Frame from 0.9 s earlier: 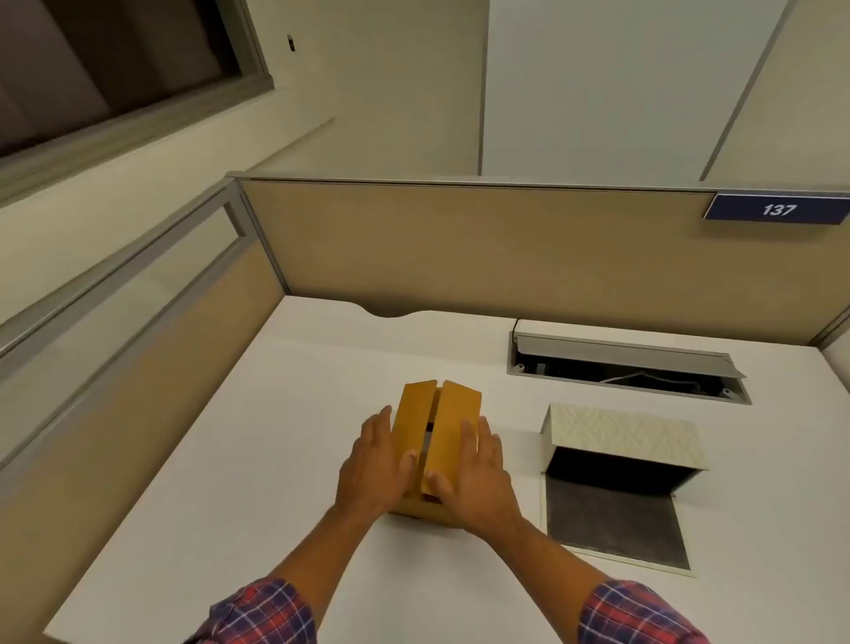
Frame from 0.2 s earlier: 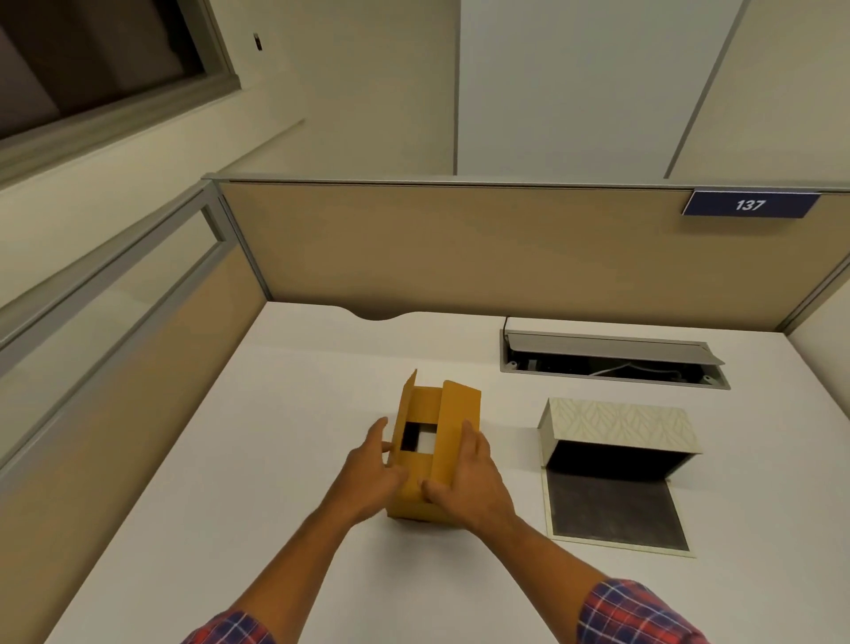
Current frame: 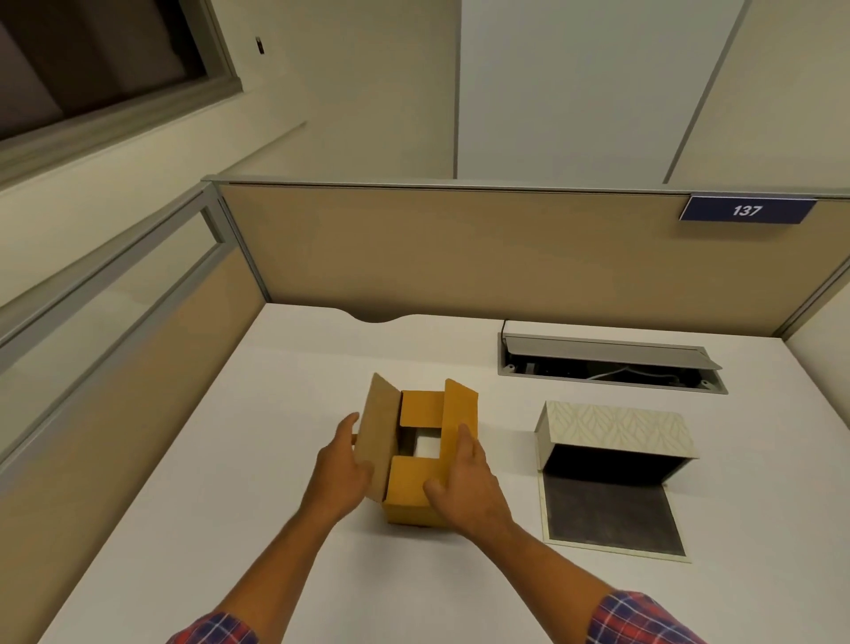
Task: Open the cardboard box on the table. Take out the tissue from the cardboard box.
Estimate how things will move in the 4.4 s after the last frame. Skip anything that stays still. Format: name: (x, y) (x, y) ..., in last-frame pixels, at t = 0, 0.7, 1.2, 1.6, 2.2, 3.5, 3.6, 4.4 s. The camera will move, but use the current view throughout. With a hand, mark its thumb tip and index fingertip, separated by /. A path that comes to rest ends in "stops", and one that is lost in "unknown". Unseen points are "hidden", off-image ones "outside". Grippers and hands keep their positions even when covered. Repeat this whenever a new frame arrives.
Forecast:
brown cardboard box: (426, 454) (433, 457) (435, 473) (434, 466) (439, 469) (436, 464) (435, 464) (425, 467)
left hand: (366, 462)/(355, 413) (377, 454)/(392, 457) (399, 527)/(386, 440) (399, 524)/(386, 436) (402, 515)/(386, 435) (465, 460)/(428, 454) (463, 453)/(431, 453) (446, 431)/(442, 441)
right hand: (432, 475)/(463, 422) (458, 476)/(457, 431) (450, 477)/(452, 450) (443, 428)/(451, 375) (453, 426)/(458, 391) (466, 475)/(477, 431) (469, 473)/(480, 428) (478, 465)/(479, 424)

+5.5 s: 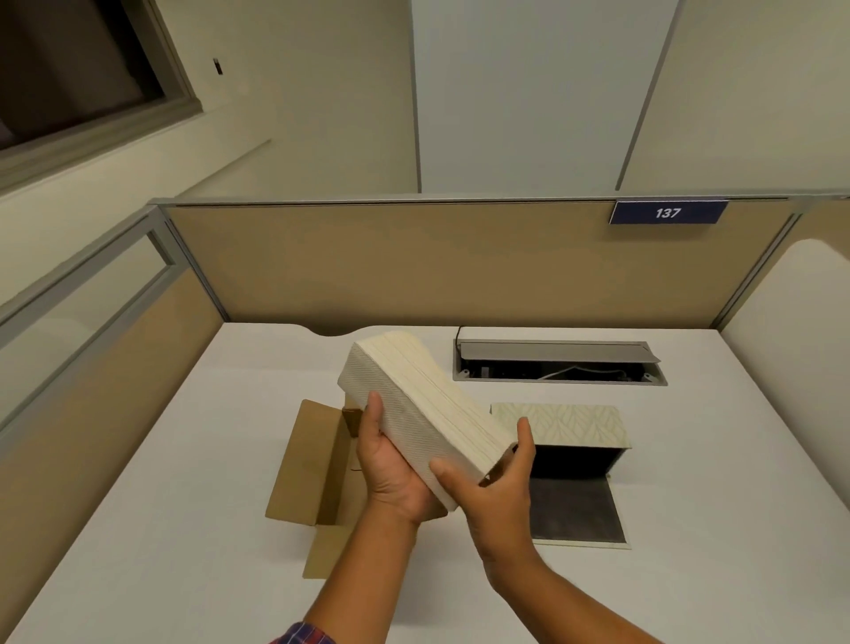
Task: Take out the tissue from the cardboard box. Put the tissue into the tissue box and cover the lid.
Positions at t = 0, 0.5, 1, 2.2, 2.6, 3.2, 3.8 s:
white tissue stack: (425, 414) (536, 435) (576, 485) (557, 483) (563, 484) (568, 484) hidden
left hand: (389, 392)/(426, 382) (465, 396)/(470, 388) (510, 471)/(520, 477) (507, 470)/(503, 478) (499, 463)/(484, 451) (501, 460)/(509, 435) (507, 484)/(512, 481)
right hand: (430, 469)/(505, 411) (588, 445)/(588, 437) (639, 478)/(631, 488) (613, 466)/(608, 491) (630, 465)/(628, 464) (641, 450)/(626, 447) (657, 483)/(648, 529)

